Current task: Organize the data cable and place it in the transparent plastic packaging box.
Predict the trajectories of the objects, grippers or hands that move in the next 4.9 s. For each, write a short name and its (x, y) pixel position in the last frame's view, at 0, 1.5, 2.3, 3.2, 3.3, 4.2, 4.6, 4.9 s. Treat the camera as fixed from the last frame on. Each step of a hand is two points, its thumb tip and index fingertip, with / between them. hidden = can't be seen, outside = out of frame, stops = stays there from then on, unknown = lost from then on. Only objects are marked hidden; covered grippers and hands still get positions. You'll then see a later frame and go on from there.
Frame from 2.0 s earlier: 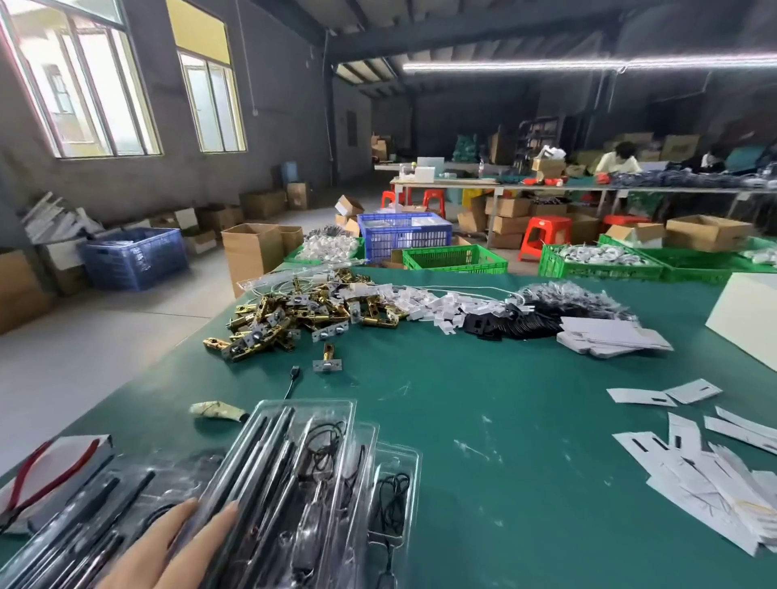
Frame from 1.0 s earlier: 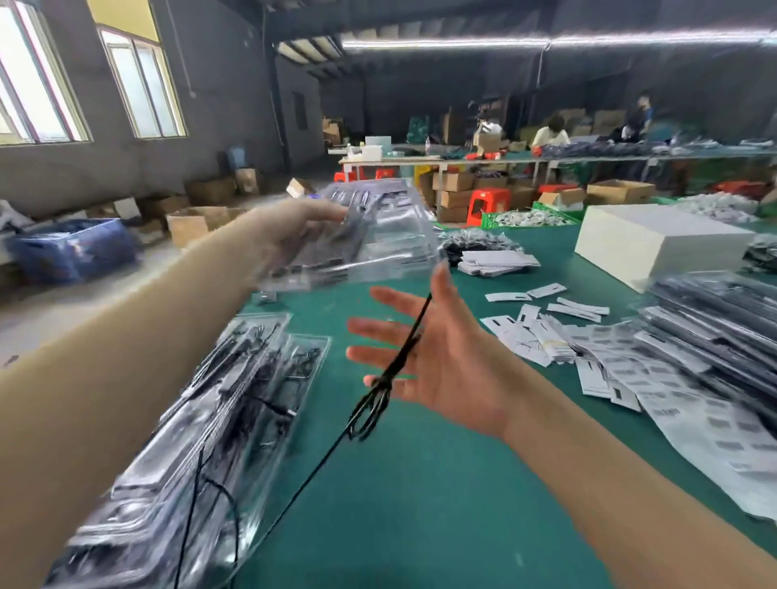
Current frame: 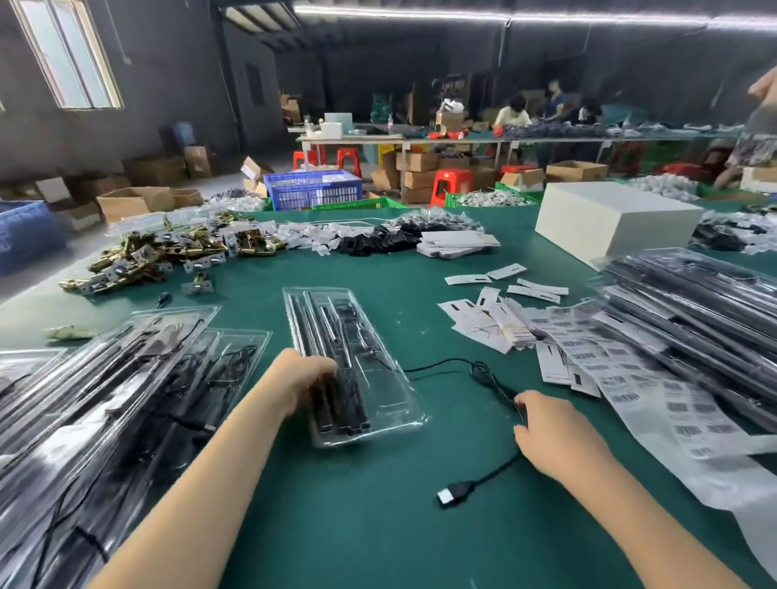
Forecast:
clear plastic packaging box with black rods: (346, 361) (363, 373) stops
black USB data cable: (498, 389) (441, 358) (412, 362) (448, 362) (451, 363) (445, 339) (385, 349) (408, 364)
left hand: (334, 374)/(315, 371) (433, 344)/(441, 347) (425, 345)/(426, 346) (459, 378)/(458, 372) (463, 383)/(461, 372) (447, 342)/(456, 352) (380, 318)/(393, 327) (407, 356)/(404, 374)
right hand: (519, 420)/(520, 406) (473, 362)/(471, 347) (441, 409)/(430, 403) (468, 361)/(468, 349) (467, 363)/(467, 349) (471, 345)/(466, 299) (414, 394)/(417, 391) (433, 399)/(424, 395)

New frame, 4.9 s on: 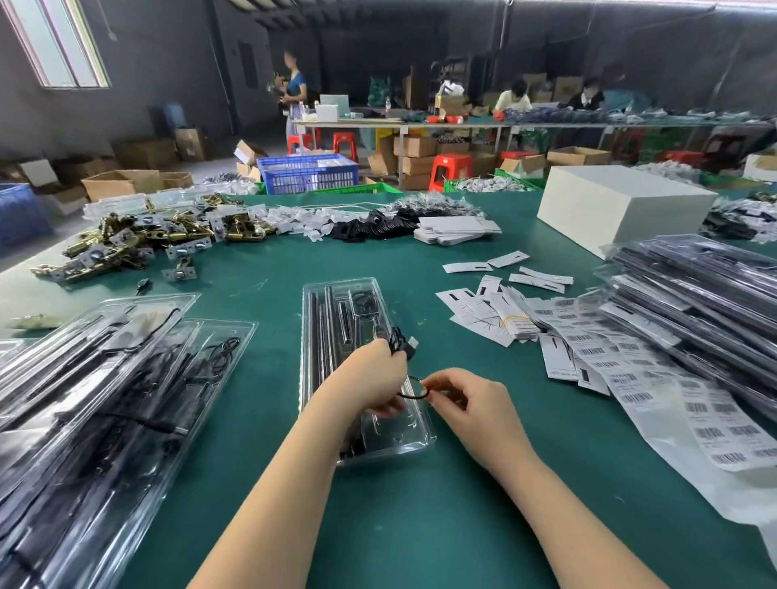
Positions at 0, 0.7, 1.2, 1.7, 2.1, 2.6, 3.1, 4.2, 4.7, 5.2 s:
clear plastic packaging box with black rods: (354, 358) (354, 358) (354, 358) (354, 358) (354, 358) (372, 364) (381, 366) stops
black USB data cable: (403, 358) (409, 399) (418, 387) (428, 373) (438, 371) (473, 361) (461, 376) (438, 386) (432, 388) (428, 400)
left hand: (402, 349)/(399, 369) (404, 387)/(405, 389) (418, 372)/(408, 395) (436, 341)/(427, 349) (442, 332)/(443, 345) (430, 474)/(416, 390) (424, 445)/(412, 399) (413, 428)/(401, 387) stops
right hand: (430, 396)/(419, 392) (420, 412)/(424, 402) (412, 402)/(436, 384) (427, 383)/(424, 375) (430, 377)/(424, 377) (466, 359)/(461, 366) (456, 369)/(449, 384) (430, 383)/(445, 392) (423, 375)/(439, 384) (416, 386)/(436, 398)

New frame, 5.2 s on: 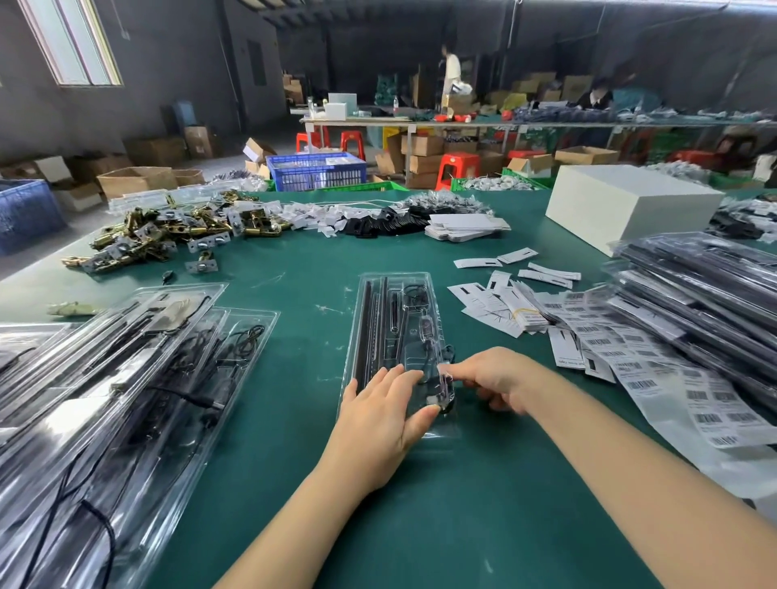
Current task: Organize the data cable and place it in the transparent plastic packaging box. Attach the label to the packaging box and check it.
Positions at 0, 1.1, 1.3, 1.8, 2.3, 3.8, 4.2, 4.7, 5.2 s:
clear plastic packaging box with black rods: (398, 350) (397, 351) (400, 352) (406, 342) (384, 347) (409, 342) (407, 343) (412, 344) (413, 345)
black USB data cable: (444, 383) (429, 386) (431, 384) (429, 377) (431, 364) (415, 386) (415, 379) (415, 385) (402, 392)
white product label card: hidden hidden hidden (488, 316) (497, 330) (458, 386) (434, 401) (440, 400) (428, 404)
left hand: (432, 403)/(419, 372) (448, 427)/(417, 392) (449, 426)/(423, 385) (444, 418)/(426, 373) (480, 406)/(440, 394) (422, 422)/(403, 384) (416, 407)/(398, 389) (407, 384)/(400, 388) (384, 363)/(397, 376)
right hand: (431, 370)/(450, 382) (419, 375)/(428, 362) (436, 386)/(426, 373) (489, 326)/(494, 324) (497, 336)/(504, 321) (471, 394)/(462, 385) (458, 411)/(445, 404) (461, 411)/(452, 402) (445, 405)/(443, 403)

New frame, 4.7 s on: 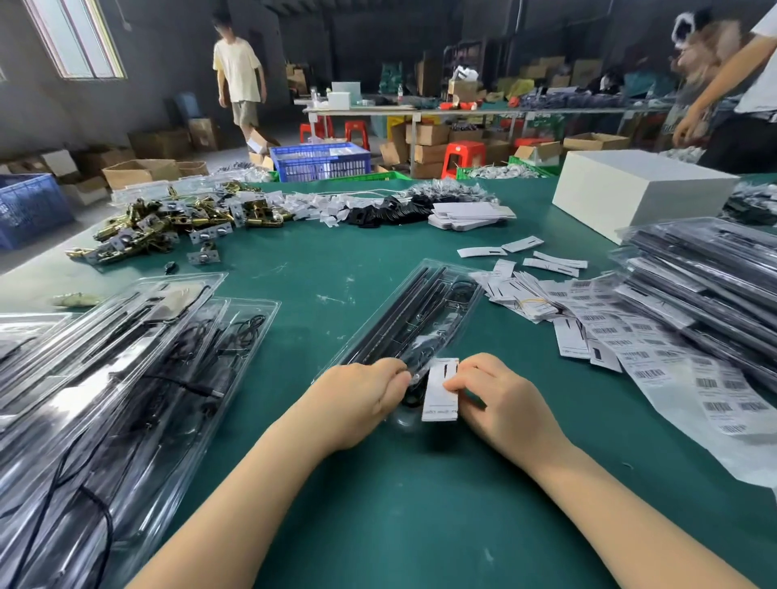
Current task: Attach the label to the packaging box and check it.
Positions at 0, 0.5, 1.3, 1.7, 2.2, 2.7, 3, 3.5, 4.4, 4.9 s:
black USB data cable: (415, 374) (403, 382) (403, 403) (409, 400) (417, 397) (416, 396) (415, 395) hidden hidden hidden
white product label card: (441, 390) (429, 393) (412, 374) (421, 376) (431, 369) (420, 371) (417, 370) (412, 366) (418, 356) (419, 358)
left hand: (407, 373)/(400, 377) (384, 352)/(398, 366) (413, 406)/(410, 366) (398, 388)/(408, 364) (402, 384)/(405, 362) (401, 383)/(405, 358) (399, 382)/(403, 361) (402, 378)/(401, 358) (398, 374)/(395, 367) (401, 377)/(397, 367)
right hand: (462, 400)/(453, 391) (446, 394)/(444, 392) (427, 387)/(410, 377) (428, 385)/(423, 375) (435, 366)/(465, 351) (429, 362)/(445, 353) (438, 357)/(440, 354) (416, 353)/(411, 348) (420, 359)/(416, 335) (431, 360)/(429, 356)

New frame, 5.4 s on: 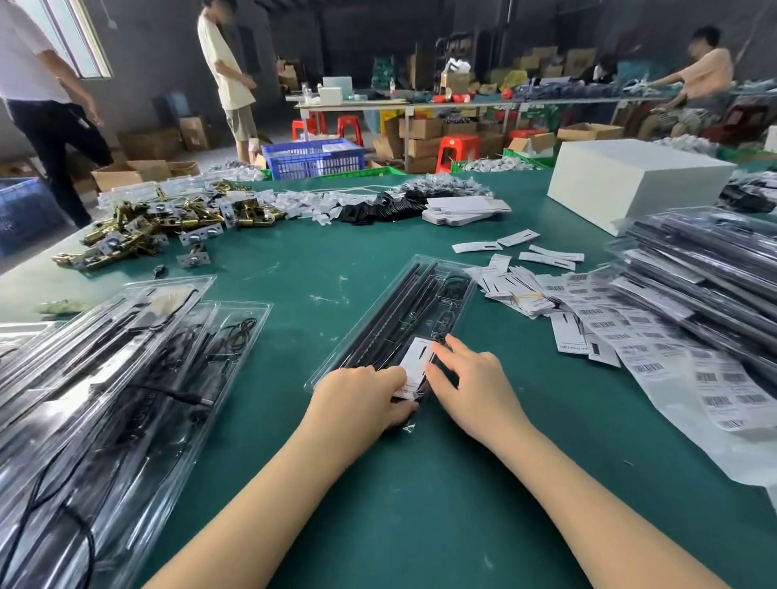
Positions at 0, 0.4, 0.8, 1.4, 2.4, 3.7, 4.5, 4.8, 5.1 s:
clear plastic packaging box with black rods: (399, 330) (400, 332) (379, 338) (383, 321) (347, 297) (373, 306) (442, 365) (445, 368) (439, 364)
white product label card: (414, 367) (413, 370) (411, 361) (418, 345) (411, 313) (424, 330) (460, 429) (459, 433) (456, 426)
left hand: (418, 395)/(396, 372) (411, 417)/(409, 359) (457, 424)/(415, 380) (375, 362)/(369, 333) (392, 330)/(377, 327) (400, 343)/(393, 336) (427, 412)/(428, 394) (427, 414)/(427, 398) (422, 405)/(421, 394)
right hand: (428, 363)/(430, 340) (426, 370)/(430, 342) (417, 367)/(438, 388) (428, 344)/(440, 357) (436, 354)/(435, 350) (443, 343)/(441, 336) (493, 317)/(474, 327) (504, 318)/(487, 326) (514, 257)/(503, 283)

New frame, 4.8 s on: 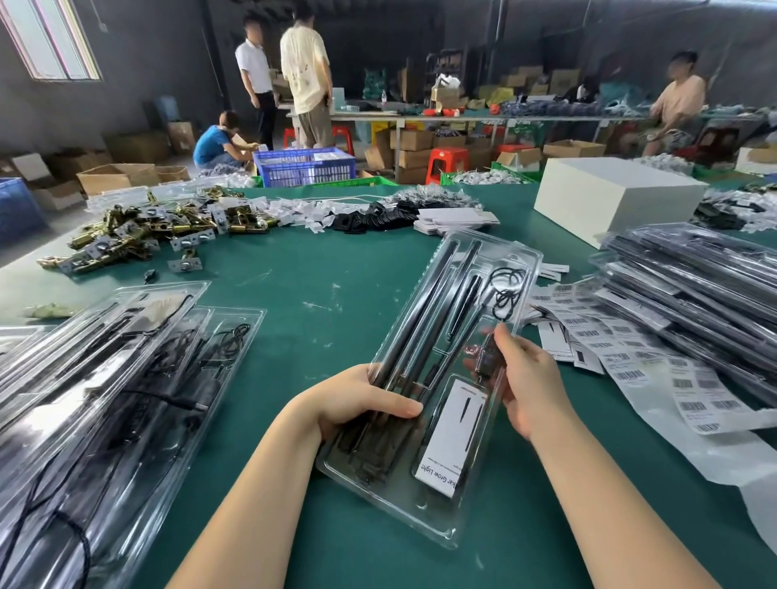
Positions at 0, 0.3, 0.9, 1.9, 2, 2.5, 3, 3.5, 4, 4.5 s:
clear plastic packaging box with black rods: (437, 374) (428, 368) (419, 352) (401, 339) (407, 341) (398, 250) (409, 354) (427, 361) stops
black USB data cable: hidden hidden hidden hidden hidden hidden (473, 371) (495, 373) stops
white product label card: (452, 437) (448, 431) (446, 418) (441, 365) (447, 364) (462, 369) (478, 373) (493, 378) stops
barcode sticker backing strip: (713, 459) (713, 459) (713, 459) (713, 459) (713, 459) (713, 459) (713, 459) (713, 459) (755, 482) (758, 457)
left hand: (420, 419)/(419, 403) (415, 410)/(414, 399) (412, 404)/(415, 390) (374, 351)/(397, 357) (368, 343)/(387, 346) (291, 318)/(310, 315) (295, 337)/(288, 336) (387, 362)/(384, 338) (418, 377)/(412, 363) (422, 370)/(422, 383)
right hand: (494, 326)/(478, 334) (504, 268)/(492, 293) (485, 243)/(488, 248) (428, 359)/(423, 365) (433, 359)/(430, 363) (474, 267)/(446, 242) (490, 392)/(458, 351) (595, 353)/(612, 331) (652, 443)/(686, 452) (646, 381)/(623, 376)

